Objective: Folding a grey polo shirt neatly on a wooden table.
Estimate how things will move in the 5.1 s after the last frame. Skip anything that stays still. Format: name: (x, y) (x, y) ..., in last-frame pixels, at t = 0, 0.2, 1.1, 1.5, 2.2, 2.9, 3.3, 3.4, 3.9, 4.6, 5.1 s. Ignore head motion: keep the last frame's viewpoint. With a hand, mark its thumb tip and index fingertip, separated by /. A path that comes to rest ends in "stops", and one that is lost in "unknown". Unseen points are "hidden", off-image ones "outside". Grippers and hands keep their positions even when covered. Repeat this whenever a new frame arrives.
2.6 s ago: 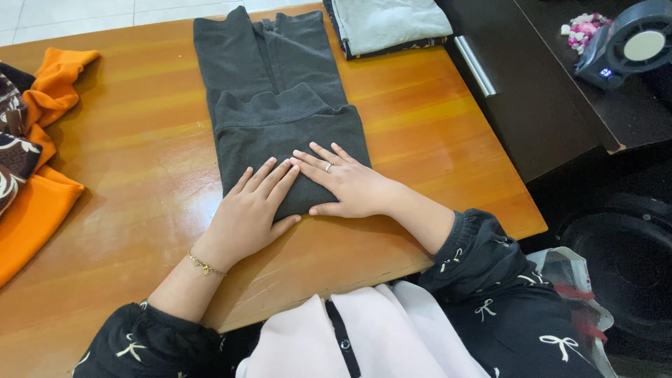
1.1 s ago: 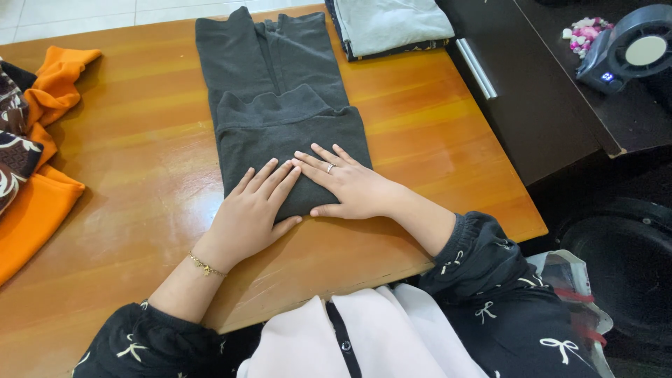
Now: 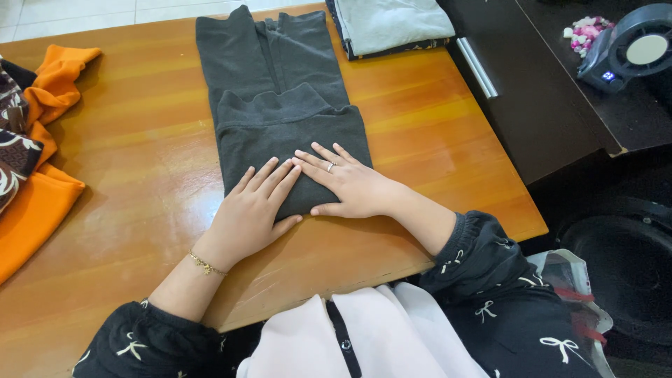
right hand: (312, 215)/(296, 162) (311, 215)/(296, 163) (308, 202)/(295, 162) (309, 195)/(295, 162) (308, 196)/(295, 162) (310, 184)/(306, 147) stops

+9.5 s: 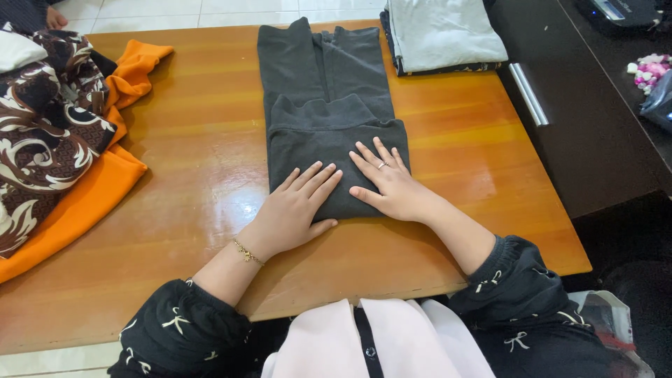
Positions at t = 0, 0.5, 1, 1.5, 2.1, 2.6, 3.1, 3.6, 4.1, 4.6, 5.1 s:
left hand: (334, 224)/(340, 175) (335, 224)/(340, 174) (335, 224)/(339, 174) (334, 225)/(339, 175) (335, 225)/(339, 176) (340, 222)/(337, 170) (333, 197)/(328, 162) (333, 198)/(322, 159) (347, 224)/(347, 177) (340, 220)/(344, 174) (341, 217)/(332, 163)
right hand: (351, 193)/(350, 157) (351, 192)/(351, 157) (352, 192)/(351, 157) (351, 192)/(350, 156) (351, 192)/(350, 156) (361, 166)/(367, 139) (354, 185)/(349, 149) (350, 189)/(345, 156) (347, 195)/(340, 156) (343, 199)/(340, 159) (345, 214)/(337, 164)

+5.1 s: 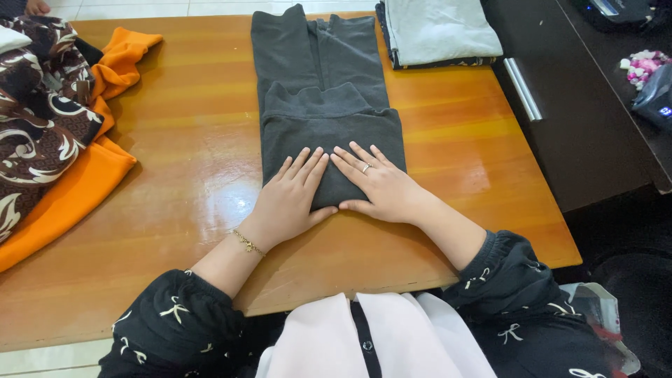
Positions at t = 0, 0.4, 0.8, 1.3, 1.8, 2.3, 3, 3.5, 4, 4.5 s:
dark grey polo shirt: (326, 110) (327, 108) (329, 108) (327, 109) (324, 107) (323, 107) (324, 108) (323, 107) (347, 205) (343, 167)
left hand: (335, 212)/(326, 157) (312, 195)/(326, 161) (306, 199)/(322, 162) (308, 200)/(317, 161) (298, 196)/(307, 156) (282, 199)/(293, 162) (272, 200)/(280, 163) (270, 192)/(274, 163) (279, 268)/(268, 267) (288, 157)/(288, 151)
right hand: (340, 208)/(332, 158) (345, 194)/(338, 156) (338, 196)/(332, 162) (338, 196)/(332, 166) (351, 189)/(345, 156) (352, 195)/(349, 159) (389, 195)/(388, 166) (404, 169)/(398, 155) (451, 225)/(461, 226) (408, 130)/(400, 122)

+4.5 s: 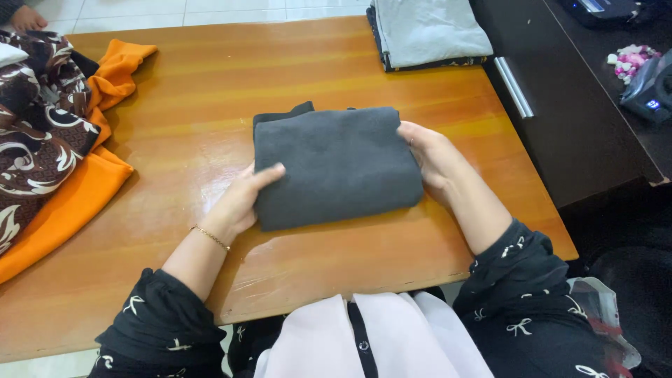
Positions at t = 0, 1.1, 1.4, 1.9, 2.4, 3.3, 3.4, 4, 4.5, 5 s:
left hand: (281, 160)/(281, 154) (276, 181)/(240, 141) (274, 183)/(239, 142) (312, 178)/(294, 130) (331, 175)/(311, 140) stops
right hand: (399, 130)/(391, 123) (388, 158)/(402, 107) (387, 158)/(401, 109) (358, 156)/(361, 118) (329, 150)/(342, 117) stops

